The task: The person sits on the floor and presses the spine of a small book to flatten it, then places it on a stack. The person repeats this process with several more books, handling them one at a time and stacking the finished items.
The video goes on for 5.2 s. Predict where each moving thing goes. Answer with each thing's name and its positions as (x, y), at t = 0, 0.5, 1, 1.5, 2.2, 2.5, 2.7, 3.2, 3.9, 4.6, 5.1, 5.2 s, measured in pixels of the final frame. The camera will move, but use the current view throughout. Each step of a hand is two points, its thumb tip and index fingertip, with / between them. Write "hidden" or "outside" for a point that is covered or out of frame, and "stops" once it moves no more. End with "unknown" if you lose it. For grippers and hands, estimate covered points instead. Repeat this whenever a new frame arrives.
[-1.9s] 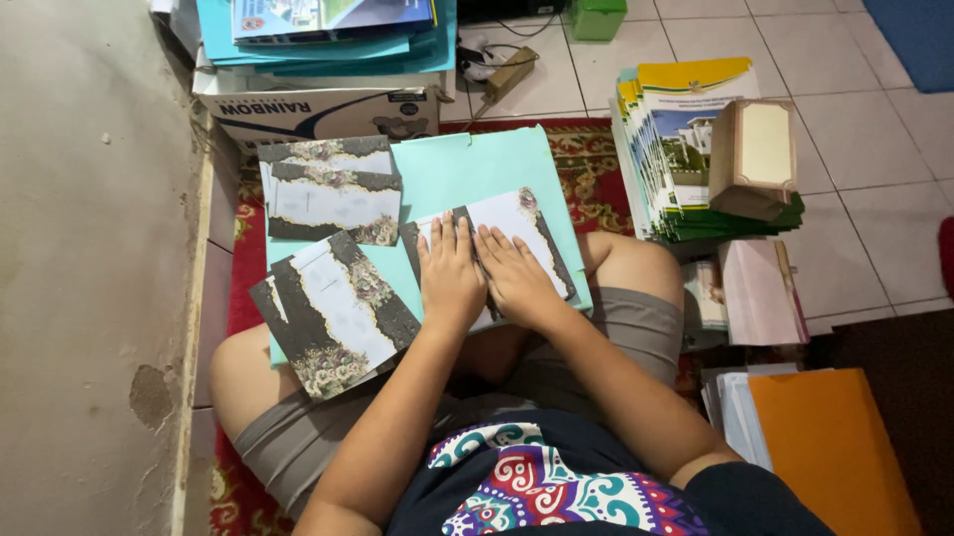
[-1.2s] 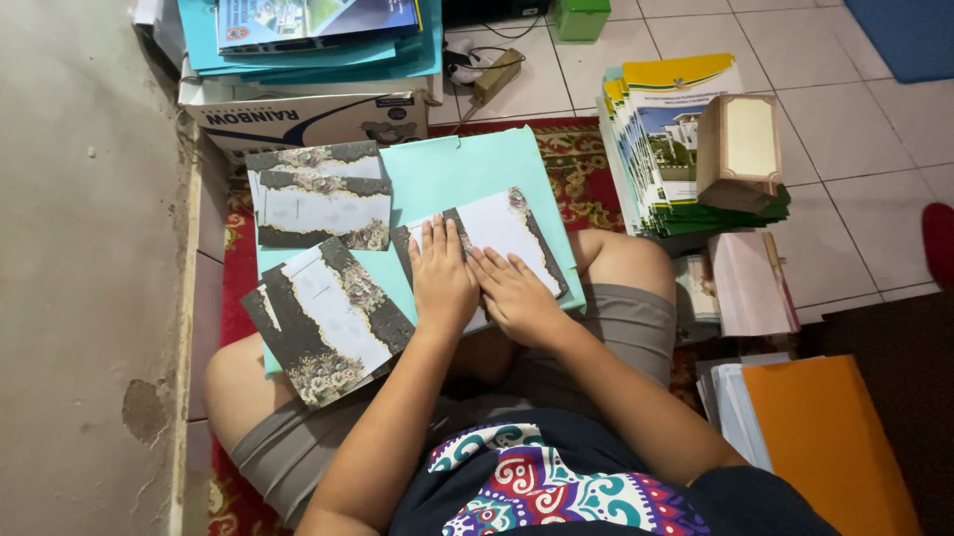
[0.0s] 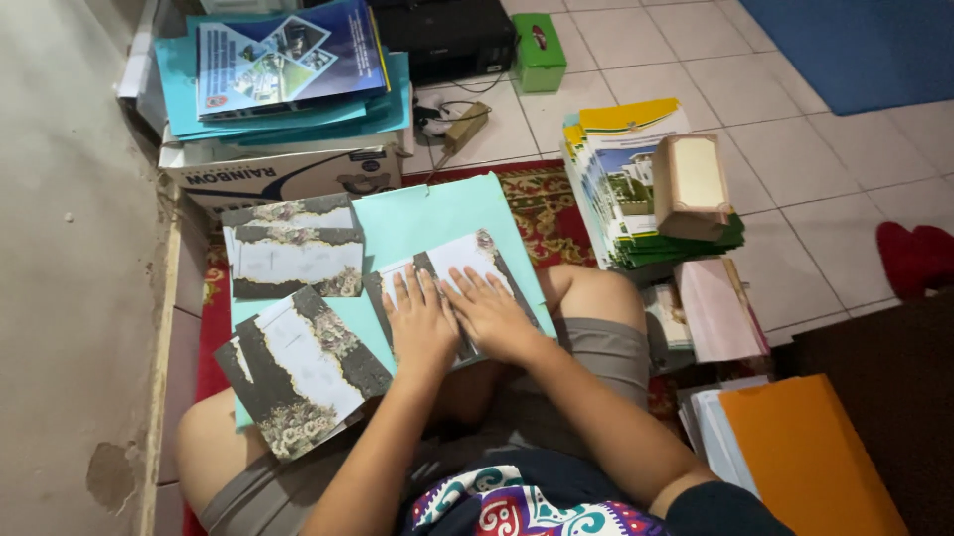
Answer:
black and white floral folded card: (419, 314) (421, 318) (420, 312) (418, 321) (417, 315) (415, 310) (414, 306) (416, 312) (415, 322) stops
left hand: (446, 301)/(426, 273) (446, 297)/(431, 264) (450, 324)/(437, 284) (440, 302)/(430, 270) (449, 325)/(432, 287) (446, 331)/(430, 286) (447, 330)/(429, 285) (443, 310)/(425, 269) (525, 478)/(500, 472) (459, 332)/(438, 300) (445, 323)/(427, 291) (445, 322)/(427, 289)
right hand: (457, 315)/(440, 283) (459, 310)/(440, 281) (459, 326)/(443, 293) (457, 323)/(440, 291) (436, 291)/(419, 262) (435, 284)/(418, 255) (435, 283)/(418, 252) (462, 331)/(444, 301) (468, 338)/(444, 313) (469, 308)/(457, 312) (462, 299)/(454, 284) (462, 299)/(456, 277)

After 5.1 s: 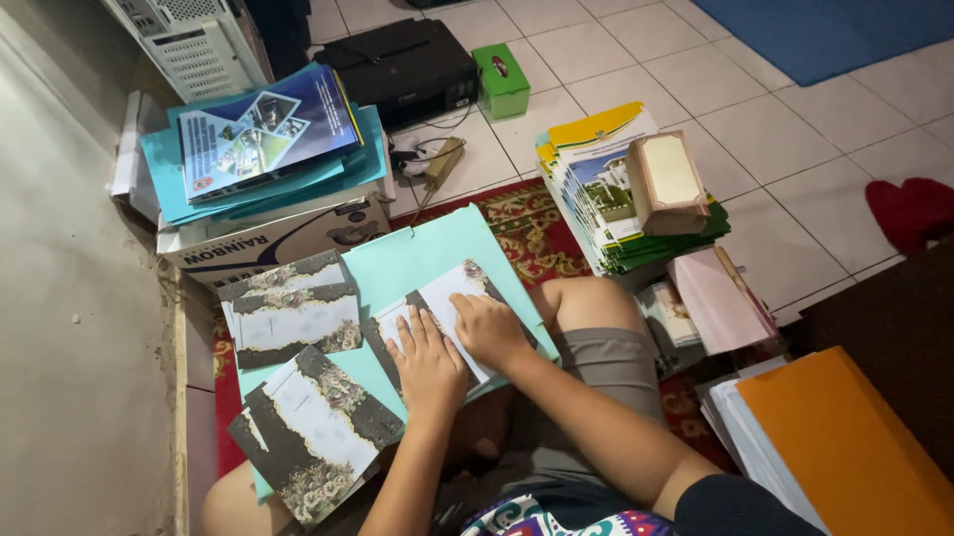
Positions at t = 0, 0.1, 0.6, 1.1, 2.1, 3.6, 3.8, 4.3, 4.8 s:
right hand: (460, 316)/(451, 303) (460, 316)/(451, 297) (530, 214)/(553, 158) (452, 334)/(419, 311) (448, 340)/(422, 305) (443, 329)/(419, 298) (462, 357)/(438, 327) (438, 330)/(420, 304) (471, 371)/(450, 344)

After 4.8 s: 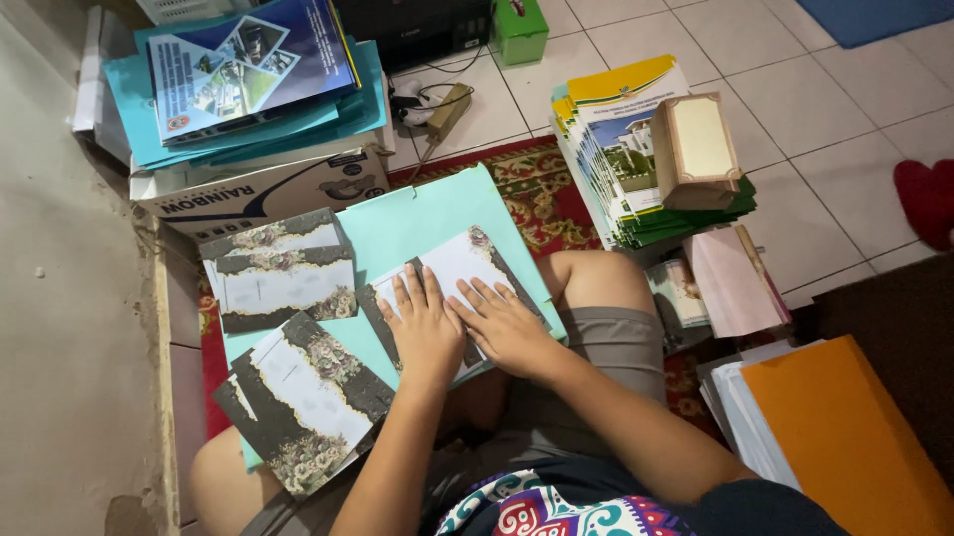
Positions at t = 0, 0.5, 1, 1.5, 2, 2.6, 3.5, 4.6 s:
left hand: (448, 306)/(426, 270) (451, 321)/(430, 287) (443, 311)/(423, 273) (431, 291)/(414, 257) (455, 340)/(431, 302) (447, 337)/(426, 300) (450, 320)/(431, 284) (485, 351)/(437, 306)
right hand: (469, 332)/(448, 303) (446, 290)/(425, 265) (462, 331)/(441, 300) (465, 335)/(445, 305) (437, 304)/(416, 277) (458, 336)/(436, 302) (470, 344)/(452, 309) (433, 296)/(420, 264)

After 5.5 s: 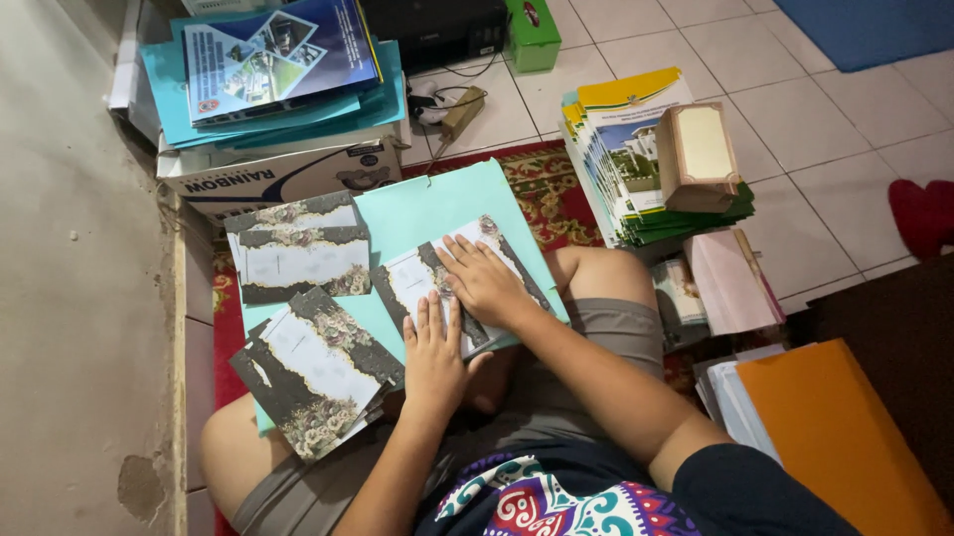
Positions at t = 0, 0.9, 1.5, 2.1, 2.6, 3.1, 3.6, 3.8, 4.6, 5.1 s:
black and white floral folded card: (429, 305) (362, 311) (312, 372) stops
black and white floral folded card: (498, 259) (498, 259) (498, 259) (498, 259) (459, 287) (451, 282) (431, 300) (434, 303) (423, 301) (425, 300)
left hand: (493, 356)/(454, 299) (385, 372)/(395, 331) (444, 329)/(425, 300) (476, 319)/(449, 278) (470, 316)/(448, 274) (464, 334)/(445, 278) (443, 310)/(443, 291) (411, 292)/(411, 264) (447, 308)/(431, 271) (440, 304)/(418, 273)
right hand: (445, 280)/(435, 250) (454, 275)/(448, 253) (458, 266)/(461, 257) (459, 268)/(463, 255) (499, 284)/(517, 261) (482, 274)/(451, 275) (449, 304)/(435, 280) (448, 304)/(439, 281) (450, 306)/(435, 285) (445, 303)/(425, 271)

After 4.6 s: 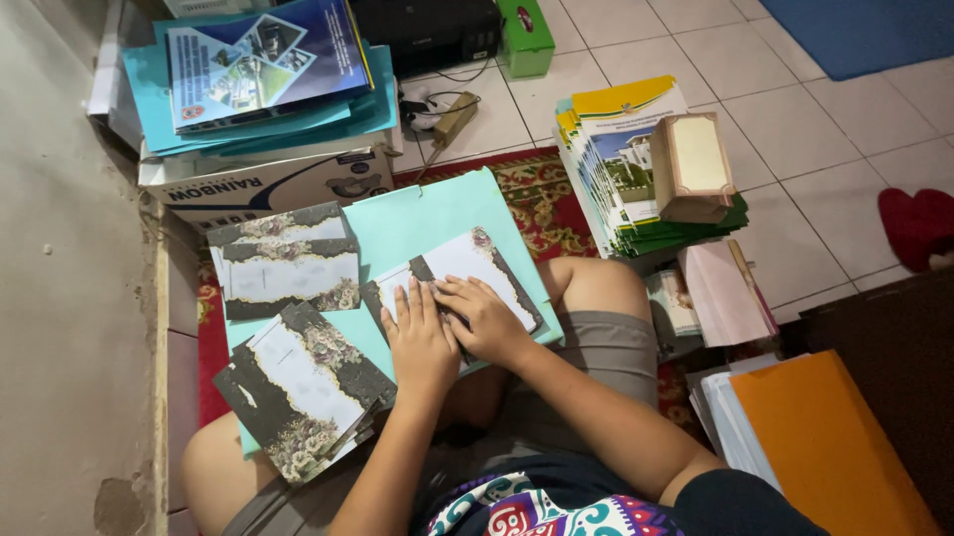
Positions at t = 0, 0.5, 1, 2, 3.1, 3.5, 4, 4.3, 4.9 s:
left hand: (444, 322)/(428, 284) (437, 318)/(414, 286) (434, 317)/(412, 287) (443, 302)/(426, 269) (445, 322)/(425, 282) (443, 318)/(421, 281) (448, 308)/(427, 274) (460, 341)/(442, 300) (448, 315)/(423, 282)
right hand: (447, 320)/(432, 298) (442, 317)/(422, 284) (431, 308)/(416, 273) (458, 326)/(440, 293) (469, 336)/(446, 303) (439, 296)/(417, 264) (465, 326)/(445, 295) (446, 298)/(428, 266) (445, 298)/(427, 267)

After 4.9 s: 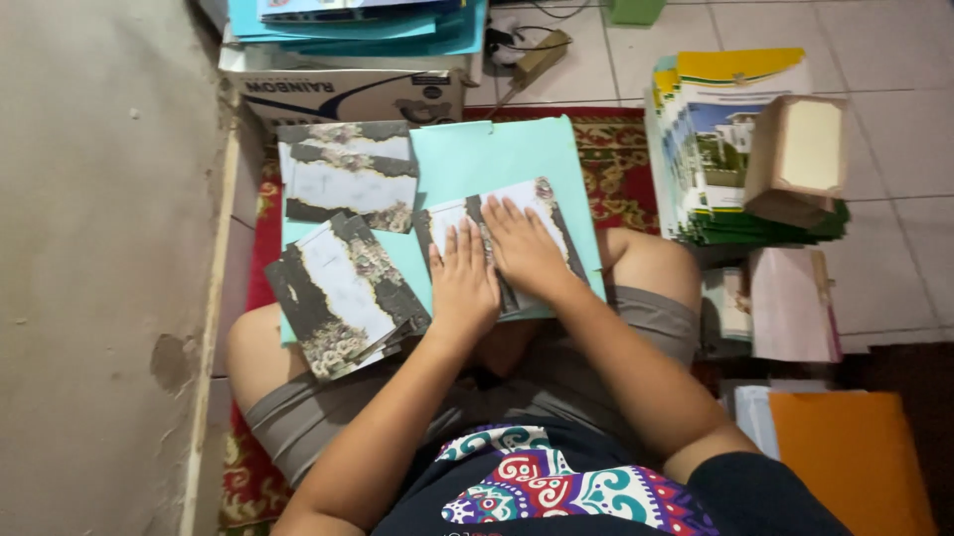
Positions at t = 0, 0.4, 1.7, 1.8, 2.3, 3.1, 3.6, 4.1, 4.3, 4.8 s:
black and white floral folded card: (462, 261) (464, 269) (459, 280) (457, 277) (460, 265) (449, 257) (353, 297) stops
left hand: (492, 264)/(474, 225) (492, 248)/(475, 210) (510, 351)/(505, 280) (502, 338)/(501, 282) (499, 324)/(512, 290) (455, 331)/(475, 305) (473, 330)/(480, 304) (517, 274)/(510, 232) (522, 281)/(514, 236) (522, 281)/(508, 237)
right hand: (492, 246)/(481, 211) (504, 271)/(491, 236) (523, 270)/(500, 264) (516, 269)/(495, 264) (513, 260)/(497, 252) (523, 256)/(510, 256) (521, 256)/(512, 255) (518, 270)/(505, 252) (532, 261)/(524, 241) (547, 251)/(575, 216)

